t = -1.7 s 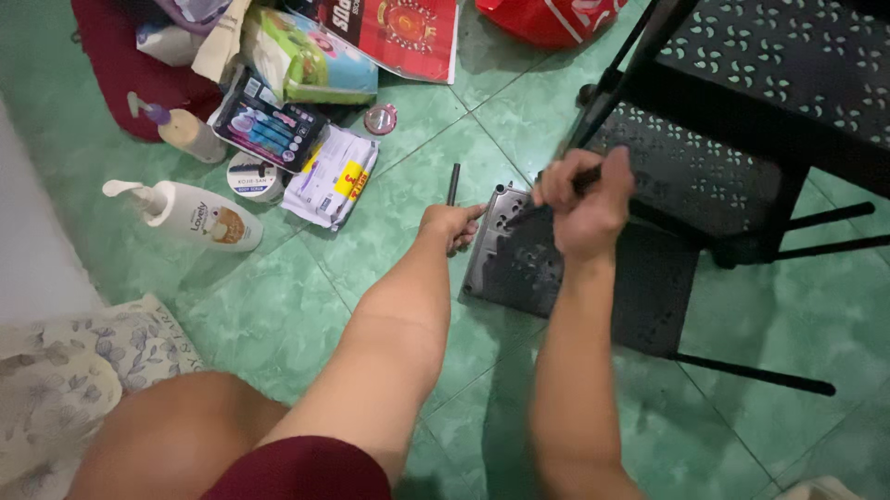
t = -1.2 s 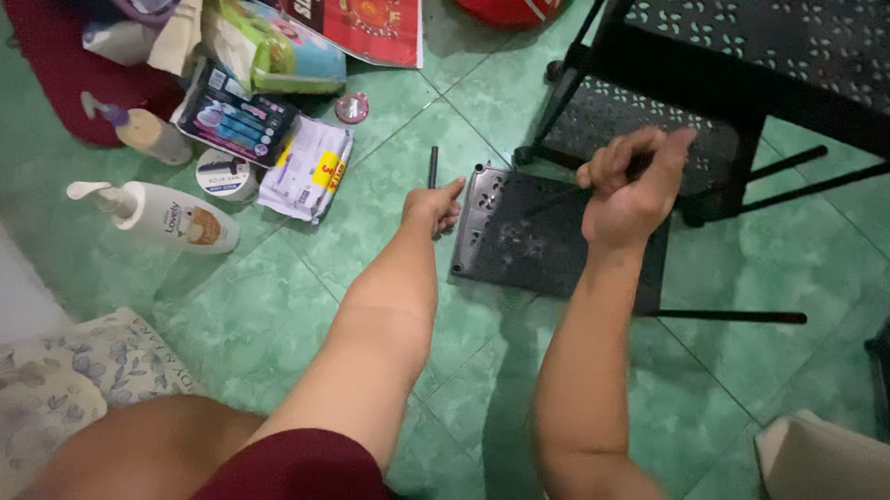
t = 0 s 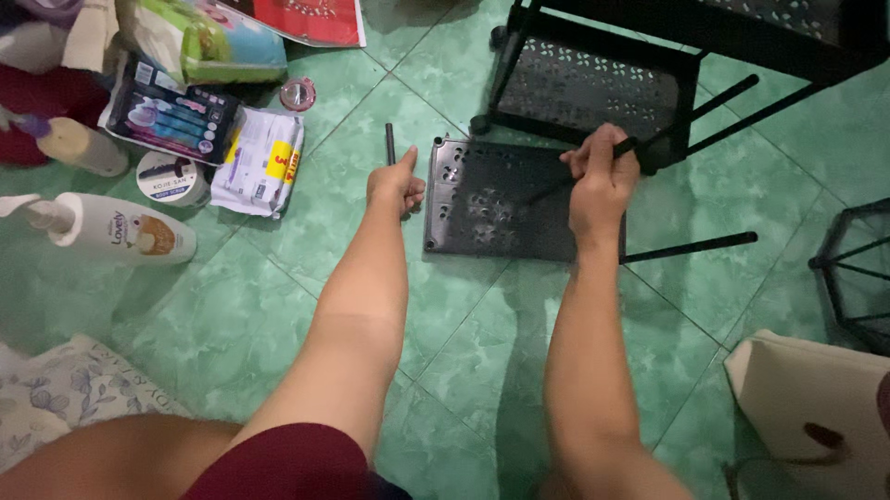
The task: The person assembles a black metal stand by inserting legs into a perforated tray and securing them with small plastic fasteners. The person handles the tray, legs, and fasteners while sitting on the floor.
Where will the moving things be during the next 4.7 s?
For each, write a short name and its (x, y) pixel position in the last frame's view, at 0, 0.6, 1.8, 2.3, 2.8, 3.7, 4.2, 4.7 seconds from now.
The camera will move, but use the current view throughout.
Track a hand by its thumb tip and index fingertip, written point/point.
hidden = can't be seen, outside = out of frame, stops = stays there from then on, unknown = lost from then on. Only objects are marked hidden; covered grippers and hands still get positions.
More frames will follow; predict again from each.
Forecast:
black metal leg tube: (580, 174) (573, 174) (624, 165) (558, 212) (558, 212) (548, 205) (553, 205) (545, 205)
right hand: (606, 128)/(586, 157) (587, 132)/(569, 162) (604, 147)/(599, 158) (533, 197)/(544, 209) (535, 196)/(543, 208) (534, 193)/(544, 198) (539, 195)/(546, 199) (532, 195)/(545, 196)

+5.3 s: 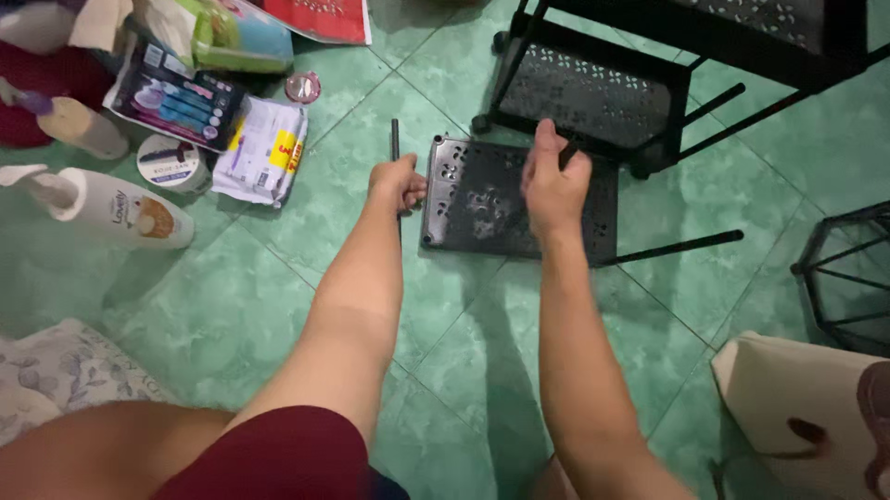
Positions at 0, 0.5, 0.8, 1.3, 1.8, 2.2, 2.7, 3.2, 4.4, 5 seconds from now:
black metal leg tube: (398, 182) (397, 186) (398, 187) (397, 188) (397, 189) (398, 190) (399, 60) (428, 86) (446, 90) (446, 92)
black metal leg tube: (547, 181) (471, 209) (467, 209) (438, 215) stops
left hand: (414, 159)/(421, 181) (414, 161)/(423, 180) (414, 159)/(423, 179) (414, 162)/(419, 176) (413, 163)/(413, 180) (414, 162)/(412, 182) (406, 22)/(434, 49) (442, 50)/(455, 84) (453, 18)/(487, 54) (463, 24)/(494, 56)
right hand: (548, 127)/(536, 170) (500, 159)/(477, 202) (487, 159)/(469, 203) (426, 175)/(424, 212) (420, 181)/(422, 215) stops

